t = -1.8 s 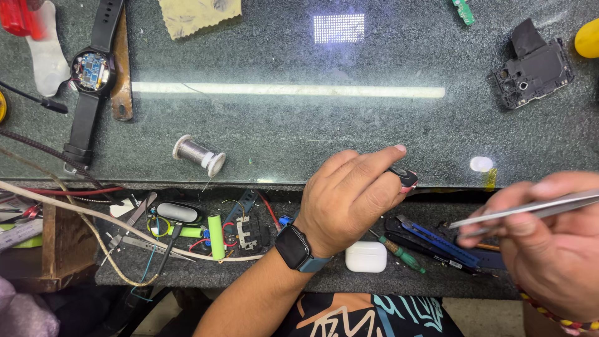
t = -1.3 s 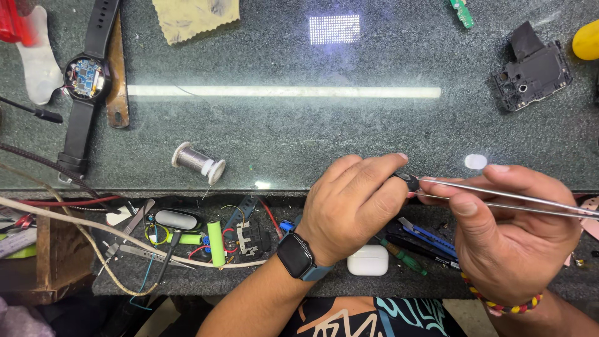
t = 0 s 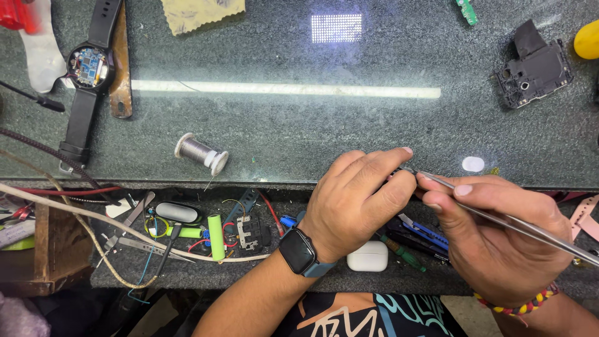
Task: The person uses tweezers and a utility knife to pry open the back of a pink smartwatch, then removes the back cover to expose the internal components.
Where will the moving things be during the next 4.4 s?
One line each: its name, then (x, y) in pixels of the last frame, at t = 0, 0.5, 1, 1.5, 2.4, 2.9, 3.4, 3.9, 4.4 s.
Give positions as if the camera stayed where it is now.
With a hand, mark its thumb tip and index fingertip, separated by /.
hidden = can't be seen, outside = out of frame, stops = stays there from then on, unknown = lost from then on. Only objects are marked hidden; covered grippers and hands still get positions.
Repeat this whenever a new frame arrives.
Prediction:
pink smartwatch body: (404, 172) (409, 175) (405, 173) (406, 171) (414, 154) stops
metal tweezers: (515, 223) (465, 268) (475, 263) (477, 256) (506, 225) (512, 229) (515, 229) (514, 212) (499, 219)
left hand: (403, 191)/(407, 177) (403, 188)/(406, 170) (410, 185)/(394, 168) (407, 181)/(390, 168) (403, 168)/(396, 161) (422, 171)/(408, 155) (424, 165)/(403, 152) (430, 164)/(410, 151) (425, 168)/(409, 156)
right hand: (438, 195)/(473, 181) (406, 208)/(432, 213) (413, 203)/(445, 204) (421, 203)/(453, 204) (453, 195)/(494, 197) (460, 199)/(458, 170) (455, 201)/(453, 175) (462, 190)/(492, 178) (439, 187)/(459, 176)

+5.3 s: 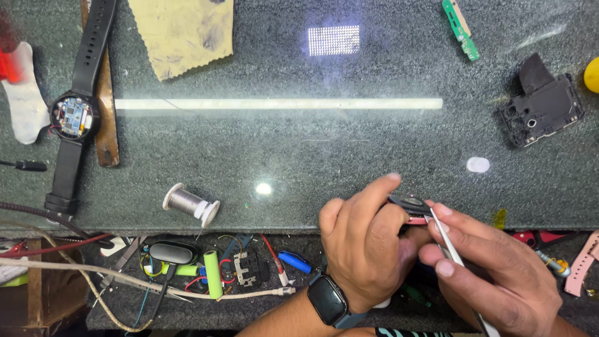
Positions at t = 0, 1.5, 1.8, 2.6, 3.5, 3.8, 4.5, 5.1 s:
pink smartwatch body: (411, 209) (415, 211) (415, 211) (412, 209) (411, 208) (411, 209) (419, 218) (442, 283)
metal tweezers: (465, 279) (543, 246) (539, 241) (503, 281) (473, 279) (498, 281) (544, 271) (566, 297)
left hand: (424, 219)/(401, 209) (437, 217)/(408, 212) (437, 218)/(408, 210) (431, 223)/(404, 210) (428, 222)/(404, 211) (430, 220)/(409, 214) (434, 226)/(420, 224) (425, 294)/(423, 311)
right hand: (426, 258)/(438, 255) (483, 237)/(500, 219) (477, 233)/(496, 216) (442, 258)/(463, 245) (435, 249)/(443, 247) (444, 251)/(469, 244) (498, 254)/(510, 231) (466, 309)/(510, 287)

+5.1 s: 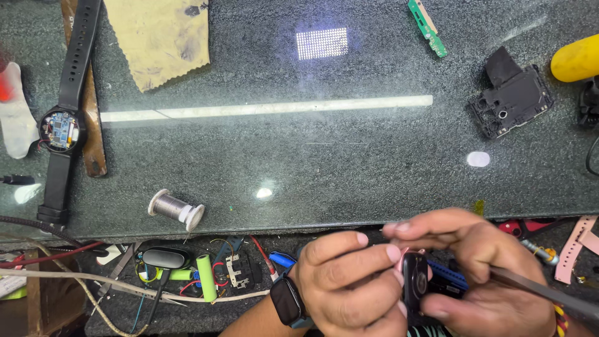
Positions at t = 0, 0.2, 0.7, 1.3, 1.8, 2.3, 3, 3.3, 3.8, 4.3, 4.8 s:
pink smartwatch body: (413, 279) (411, 261) (406, 223) (394, 228) (383, 219) (385, 217) stops
metal tweezers: (529, 286) (521, 265) (497, 289) (477, 288) (506, 230) (500, 255) (485, 285) (481, 290) (484, 246) (489, 254) (497, 258)
left hand: (396, 291)/(393, 307) (395, 266)/(391, 278) (399, 236)/(385, 216) (392, 230)/(376, 219) (394, 222)/(366, 207) (394, 219)/(371, 210) (393, 219)/(370, 204) (391, 223)/(374, 211) (392, 221)/(373, 214) (392, 219)/(374, 206) (392, 216)/(368, 203)
right hand: (437, 303)/(478, 279) (426, 274)/(473, 263) (398, 239)/(453, 253) (387, 241)/(442, 254) (581, 213)/(507, 219) (453, 239)/(472, 233) (430, 247)/(450, 247) (425, 250)/(445, 248) (443, 234)/(460, 227) (442, 235)/(463, 231) (457, 245)/(483, 234)

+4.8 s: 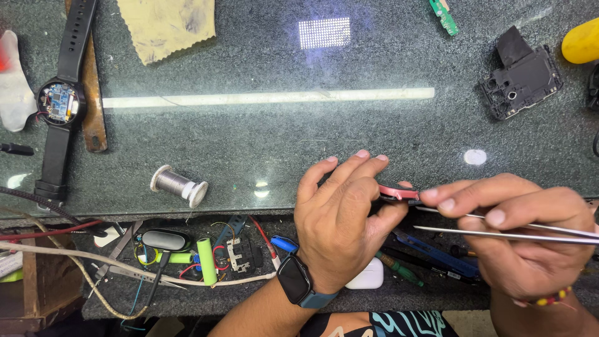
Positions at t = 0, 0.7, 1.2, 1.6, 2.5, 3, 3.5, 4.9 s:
pink smartwatch body: (396, 194) (394, 194) (394, 198) (399, 203) (397, 196) (393, 198) (398, 203) (394, 211)
metal tweezers: (517, 229) (453, 227) (465, 232) (465, 232) hidden hidden hidden hidden
blue utility knife: (440, 256) (440, 256) (437, 274) (502, 292) (483, 243) (450, 216) (434, 206) (409, 212)
left hand: (402, 197)/(378, 182) (401, 192)/(382, 167) (400, 200)/(382, 180) (409, 204)/(386, 180) (412, 199)/(380, 184) (410, 196)/(388, 177) (415, 197)/(391, 187) (415, 207)/(391, 201)
right hand: (468, 225)/(497, 213) (470, 255)/(470, 218) (425, 277)/(424, 249) (477, 277)/(470, 252) (459, 212)/(455, 172) (434, 211)/(444, 180) (433, 206)/(442, 188) (419, 205)/(420, 194)

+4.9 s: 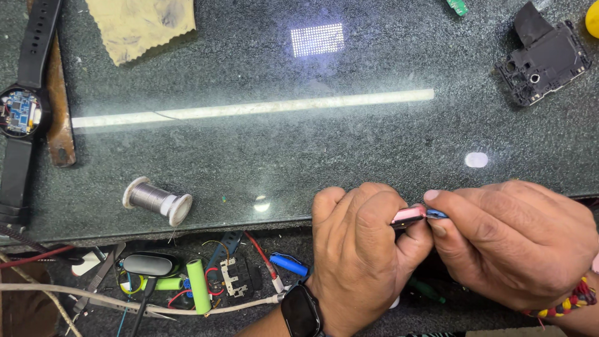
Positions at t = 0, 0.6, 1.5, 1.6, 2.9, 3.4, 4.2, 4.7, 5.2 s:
pink smartwatch body: (406, 216) (409, 218) (411, 221) (411, 221) (413, 209) (412, 196) (404, 195) (416, 204) (419, 201)
blue utility knife: (438, 214) (437, 217) (440, 220) (441, 220) (442, 209) (436, 197) (439, 201) stops
left hand: (430, 210)/(402, 204) (423, 214)/(408, 210) (427, 218)/(406, 212) (428, 219)/(407, 211) (425, 208)/(410, 188) (415, 194)/(407, 176) (423, 204)/(406, 196) (431, 212)/(399, 199) (434, 209)/(405, 196)
right hand: (433, 207)/(435, 194) (428, 210)/(432, 194) (435, 215)/(434, 198) (435, 220)/(435, 200) (437, 207)/(436, 193) (430, 194)/(434, 181) (435, 201)/(439, 189) (438, 208)/(443, 194) (439, 203)/(442, 191)

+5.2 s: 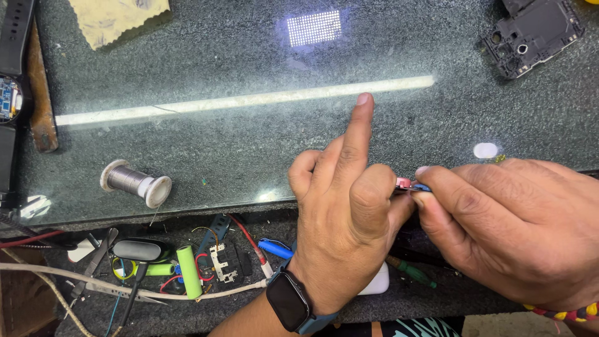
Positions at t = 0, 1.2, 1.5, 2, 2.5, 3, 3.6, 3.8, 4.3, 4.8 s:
pink smartwatch body: (401, 184) (389, 187) (388, 187) (381, 188) (275, 189) (253, 179) (319, 181) (345, 192) (391, 208) (398, 205)
blue utility knife: (422, 187) (416, 185) (426, 184) (452, 173) (491, 181) (494, 187) (489, 188) (475, 196) (454, 204) (449, 196)
left hand: (418, 194)/(384, 178) (411, 178)/(381, 175) (414, 181)/(380, 167) (412, 178)/(372, 164) (326, 178)/(236, 138) (291, 171)/(251, 127) (345, 197)/(299, 130) (353, 209)/(338, 157) (395, 228)/(411, 187) (391, 225)/(407, 194)
right hand: (421, 187)/(423, 174) (411, 185)/(415, 174) (417, 186)/(421, 175) (441, 173)/(443, 155) (463, 176)/(466, 161) (461, 181)/(466, 169) (454, 181)/(457, 165) (449, 192)/(446, 173) (435, 200)/(437, 182) (431, 195)/(440, 189)

